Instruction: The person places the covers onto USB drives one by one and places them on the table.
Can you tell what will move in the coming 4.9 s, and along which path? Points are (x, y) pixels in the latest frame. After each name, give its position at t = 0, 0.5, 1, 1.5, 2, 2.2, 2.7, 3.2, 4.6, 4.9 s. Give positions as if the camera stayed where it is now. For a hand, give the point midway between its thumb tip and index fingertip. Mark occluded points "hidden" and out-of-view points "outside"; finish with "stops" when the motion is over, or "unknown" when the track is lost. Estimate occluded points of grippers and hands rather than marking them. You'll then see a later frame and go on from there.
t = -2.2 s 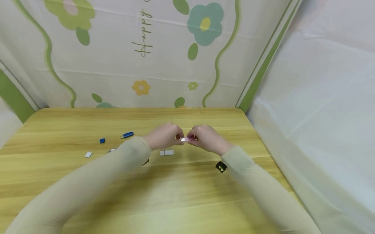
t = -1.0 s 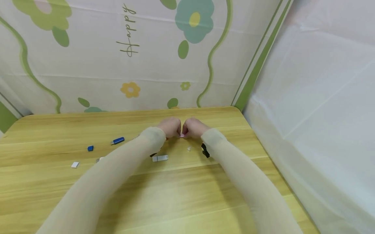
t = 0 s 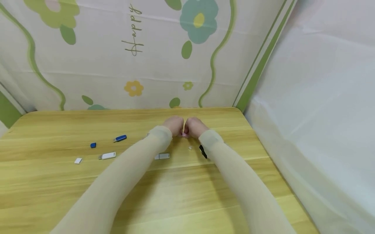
purple USB drive: hidden hidden (215, 153) (213, 153) (214, 155) (214, 156) (210, 157) (193, 163) (152, 193) (152, 193)
clear USB cap: (190, 148) (190, 148) hidden hidden hidden hidden (183, 155) (158, 162) (142, 193) (142, 193)
left hand: (178, 135) (180, 137) (193, 146) (190, 150) (187, 152) (188, 152) (181, 159) (159, 169) (139, 197) (138, 198)
right hand: (185, 136) (187, 137) (209, 144) (213, 156) (214, 159) (215, 160) (209, 162) (192, 166) (152, 196) (151, 197)

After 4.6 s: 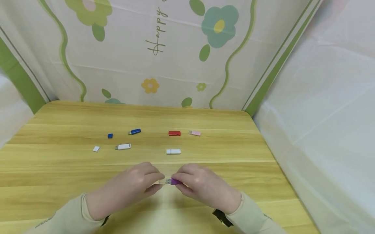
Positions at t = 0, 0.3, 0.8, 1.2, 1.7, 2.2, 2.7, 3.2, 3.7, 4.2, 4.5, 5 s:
purple USB drive: (173, 182) (173, 182) (173, 182) (174, 181) (175, 179) (174, 178) (175, 177) (178, 176) (182, 176) (191, 171) (197, 164) (207, 155)
clear USB cap: (162, 182) (162, 182) (162, 182) (163, 181) (165, 181) (167, 178) (169, 177) (173, 177) (179, 177) (186, 171) (191, 164) (202, 155)
left hand: (161, 184) (160, 186) (161, 186) (162, 185) (164, 185) (167, 182) (169, 181) (171, 180) (178, 182) (186, 176) (190, 168) (199, 160)
right hand: (173, 185) (172, 186) (172, 185) (173, 186) (174, 184) (173, 182) (173, 180) (177, 178) (182, 178) (190, 174) (195, 167) (205, 158)

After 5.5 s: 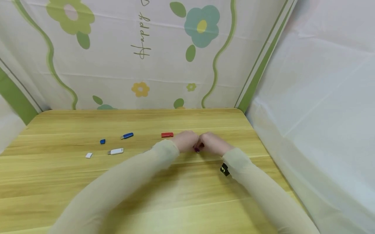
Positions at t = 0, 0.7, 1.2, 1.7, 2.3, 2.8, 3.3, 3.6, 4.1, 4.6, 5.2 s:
blue USB drive: (128, 136) (128, 136) (128, 136) (128, 136) (128, 136) (123, 136) (125, 137) (127, 134) (143, 139) (153, 161) (151, 172)
blue USB cap: (103, 141) (103, 141) (103, 141) (103, 141) (103, 141) (100, 141) (103, 141) (103, 140) (119, 141) (136, 163) (141, 173)
left hand: (194, 149) (187, 148) (188, 153) (154, 139) (98, 140) (98, 145) (99, 146) (99, 144) (119, 146) (136, 168) (142, 179)
right hand: (197, 150) (192, 150) (193, 155) (185, 143) (139, 135) (122, 137) (125, 139) (127, 138) (139, 143) (149, 164) (149, 175)

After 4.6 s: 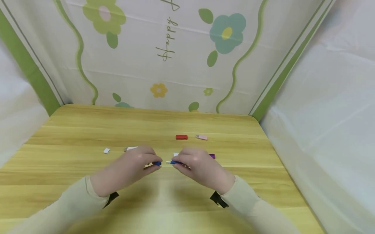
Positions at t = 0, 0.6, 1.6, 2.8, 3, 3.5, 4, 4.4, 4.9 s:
blue USB drive: (175, 162) (173, 173) (168, 180) (161, 140) (160, 135) (158, 133) (158, 136) stops
blue USB cap: (158, 163) (163, 173) (164, 181) (155, 141) (156, 136) (155, 133) (156, 136) stops
left hand: (159, 168) (165, 179) (165, 190) (157, 146) (157, 140) (155, 138) stops
right hand: (172, 165) (172, 176) (168, 181) (159, 145) (159, 139) stops

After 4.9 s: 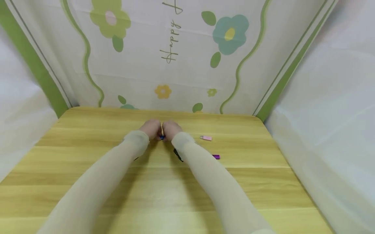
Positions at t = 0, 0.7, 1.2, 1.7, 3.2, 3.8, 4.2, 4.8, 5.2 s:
white USB drive: (139, 150) (139, 150) (139, 150) (134, 153) (193, 188) (195, 196) (193, 197) (191, 194) (188, 192)
white USB cap: (114, 151) (114, 151) (112, 152) (114, 153) (169, 194) (179, 195) (182, 196) (180, 195) (177, 192)
left hand: (159, 139) (134, 139) (112, 155) (113, 158) (169, 195) (180, 200) (182, 202) (181, 199) (178, 196)
right hand: (164, 138) (154, 140) (138, 150) (137, 154) (193, 193) (194, 202) (192, 203) (190, 200) (187, 198)

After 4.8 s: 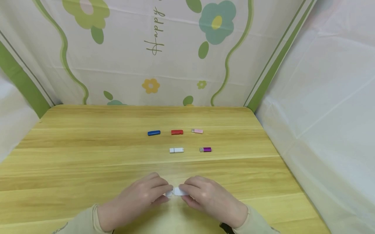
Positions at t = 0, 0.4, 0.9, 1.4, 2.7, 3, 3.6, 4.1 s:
white USB drive: (179, 191) (176, 190) (171, 187) (164, 183) (151, 148) stops
white USB cap: (169, 193) (166, 190) (163, 188) (157, 183) (147, 148) stops
left hand: (171, 196) (167, 193) (164, 190) (157, 186) (147, 151) stops
right hand: (181, 196) (178, 195) (173, 192) (166, 186) (151, 149) stops

